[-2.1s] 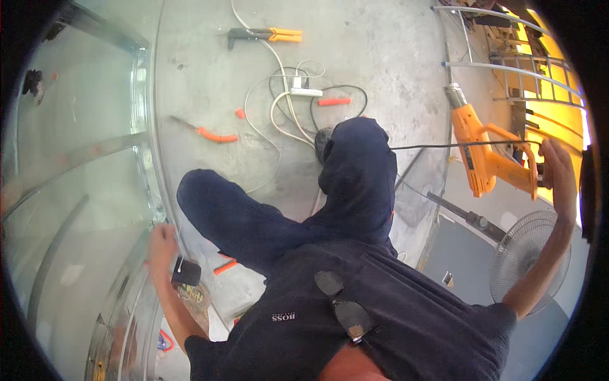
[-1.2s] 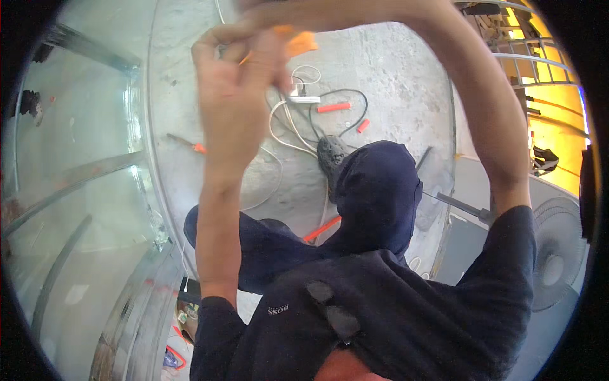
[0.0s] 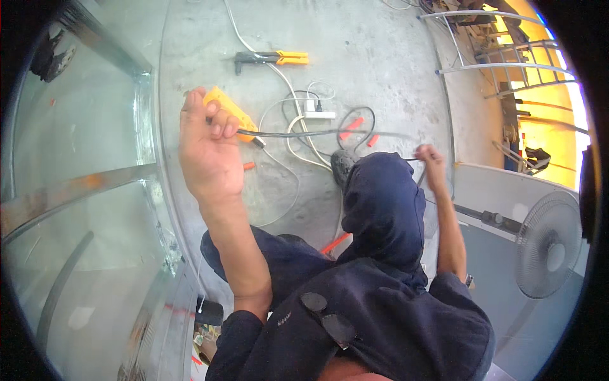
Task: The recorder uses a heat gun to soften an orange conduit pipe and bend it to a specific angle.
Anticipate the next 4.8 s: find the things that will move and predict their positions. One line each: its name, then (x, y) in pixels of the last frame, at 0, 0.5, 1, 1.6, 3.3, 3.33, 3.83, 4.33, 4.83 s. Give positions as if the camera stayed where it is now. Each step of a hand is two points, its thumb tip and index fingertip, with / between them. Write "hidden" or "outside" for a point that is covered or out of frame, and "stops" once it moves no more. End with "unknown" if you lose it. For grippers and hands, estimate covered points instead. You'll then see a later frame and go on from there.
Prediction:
orange heat gun: (231, 114) (210, 149) (206, 153) (207, 141) stops
black power cord with plug: (328, 132) (356, 80) (290, 51) (269, 152) (263, 212) (263, 213) (251, 209) (275, 177) (276, 175)
left hand: (186, 103)/(199, 92) (147, 126)/(159, 113) (146, 143)/(157, 132) (148, 192)/(139, 174) (171, 161)/(172, 149) (170, 162)/(172, 150) (178, 174)/(180, 163) (170, 197)/(168, 187) (166, 203)/(163, 193)
right hand: (418, 149)/(414, 151) (493, 80)/(484, 82) outside (349, 137)/(338, 138) (353, 126)/(349, 125) (348, 131)/(345, 130) (343, 145)/(341, 145) (367, 112)/(365, 105) (364, 117)/(361, 114)

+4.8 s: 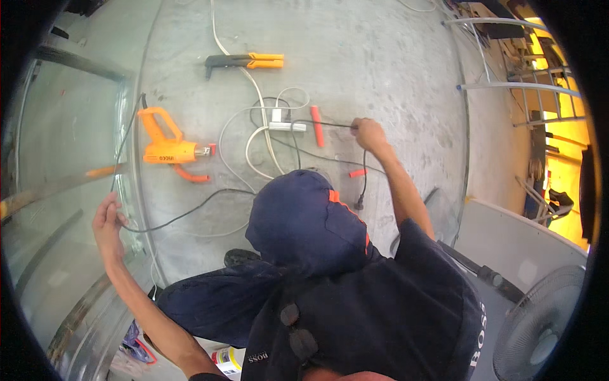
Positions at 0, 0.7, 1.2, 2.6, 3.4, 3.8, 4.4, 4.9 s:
black power cord with plug: (219, 191) (224, 150) (224, 128) (228, 129) (227, 133) (225, 133) (226, 130) (233, 117)
left hand: (113, 204)/(115, 194) (166, 176)/(166, 166) (285, 136)/(277, 142) (284, 117)/(273, 119) (283, 126)/(275, 124) (282, 126)/(274, 124) (285, 127)/(276, 124) (286, 123)/(276, 120)
right hand: (355, 133)/(352, 128) (363, 143)/(360, 139) (345, 96)/(350, 92) (338, 111)/(334, 105) (321, 118)/(315, 118) (316, 118)/(320, 119) (309, 119)/(316, 118) (307, 123)/(312, 120)

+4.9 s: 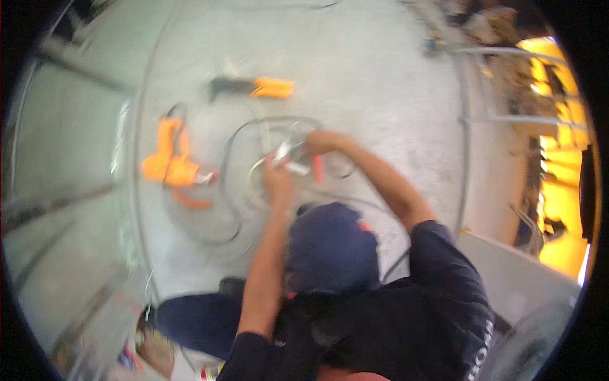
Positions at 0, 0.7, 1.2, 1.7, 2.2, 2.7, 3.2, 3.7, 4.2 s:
orange heat gun: (169, 166) (169, 166) (169, 166) (169, 166) (190, 202) (129, 192) (101, 178) (126, 154) (131, 181)
black power cord with plug: (230, 145) (230, 238) stops
left hand: (284, 158)/(274, 154) (201, 208)/(192, 171) (143, 267)/(125, 232) (142, 262)/(119, 232) (188, 251)/(156, 199) (106, 245)/(100, 208) (58, 249)/(82, 194) (141, 301)/(141, 283) (182, 319)/(183, 317)
right hand: (305, 158)/(310, 154) (298, 163)/(304, 153) (215, 169)/(219, 155) (199, 164)/(188, 138) (170, 186)/(152, 195) (58, 211)/(22, 156) (100, 246)/(112, 246) (126, 207)/(136, 211) (136, 230)/(151, 231)

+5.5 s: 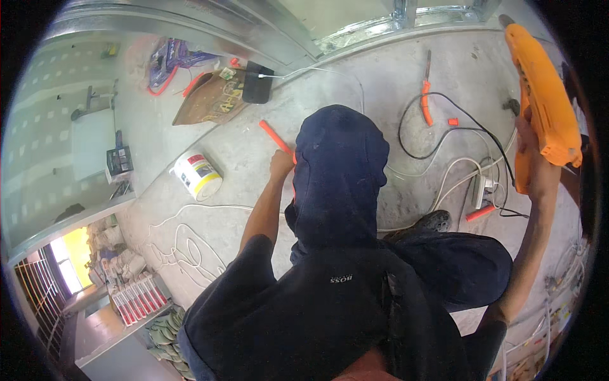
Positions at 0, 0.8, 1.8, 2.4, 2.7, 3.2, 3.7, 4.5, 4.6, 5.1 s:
orange heat gun: (542, 105) (531, 111) (549, 155) (536, 141) (546, 140) (542, 124) (536, 115) (531, 103) stops
long orange conduit pipe: (281, 143) (258, 123) (199, 200) (360, 70) (413, 54) (428, 52) (414, 46) (434, 43) (437, 42) (425, 45)
left hand: (297, 150)/(283, 155) (294, 166)/(291, 173) (218, 201)/(229, 208) (368, 57)/(371, 68) (432, 45)/(423, 56) (477, 22)/(468, 27) outside outside (491, 3)/outside (464, 12)/(462, 20)
right hand: (519, 120)/(522, 116) (498, 107)/(506, 103) (529, 147)/(532, 137) (515, 153)/(523, 144) (521, 166)/(528, 154) (518, 153)/(529, 142) (514, 144)/(524, 128) (514, 123)/(521, 107) (516, 120)/(524, 109) (513, 134)/(526, 118)

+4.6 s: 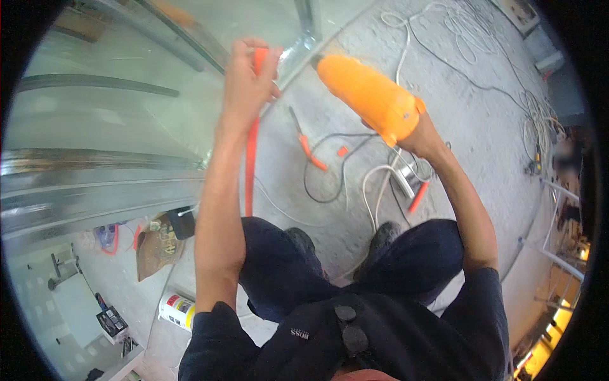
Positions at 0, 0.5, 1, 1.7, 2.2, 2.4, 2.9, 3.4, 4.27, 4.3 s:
orange heat gun: (371, 97) (365, 99) (359, 107) stops
long orange conduit pipe: (252, 138) (260, 132) (261, 138) stops
left hand: (279, 48)/(268, 50) (274, 70)/(281, 75) (275, 77)/(283, 82) (276, 82)/(283, 89) (274, 86)/(284, 95) (280, 89)/(283, 96) (275, 88)/(283, 97) stops
right hand: (368, 121)/(370, 103) (371, 138)/(373, 113) (367, 149)/(364, 118) (366, 145)/(362, 119) (366, 141)/(374, 127) (366, 146)/(363, 117) (366, 146)/(362, 118) (367, 145)/(362, 117) (366, 140)/(374, 126) (367, 140)/(375, 126)

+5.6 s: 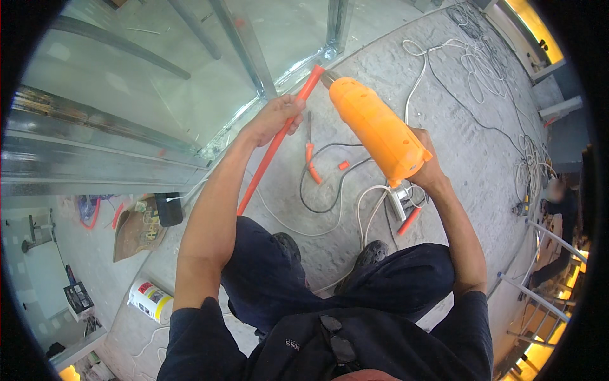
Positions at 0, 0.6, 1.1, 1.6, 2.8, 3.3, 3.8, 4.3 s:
orange heat gun: (379, 129) (379, 130) (382, 134) (376, 132) (358, 132) (360, 131) (381, 140) (384, 139)
long orange conduit pipe: (276, 142) (279, 143) (284, 147) (279, 145) (275, 148) (276, 148) (286, 145) (287, 148)
left hand: (304, 101)/(305, 110) (305, 101)/(310, 112) (305, 102)/(311, 116) (300, 101)/(303, 112) (294, 103)/(299, 114) (300, 104)/(303, 117) (306, 107)/(312, 118) (306, 108)/(313, 120)
right hand: (382, 161)/(386, 139) (382, 161)/(387, 141) (384, 163)/(388, 141) (383, 156)/(383, 124) (370, 154)/(379, 141) (372, 152)/(377, 139) (385, 168)/(392, 147) (382, 179)/(391, 146)

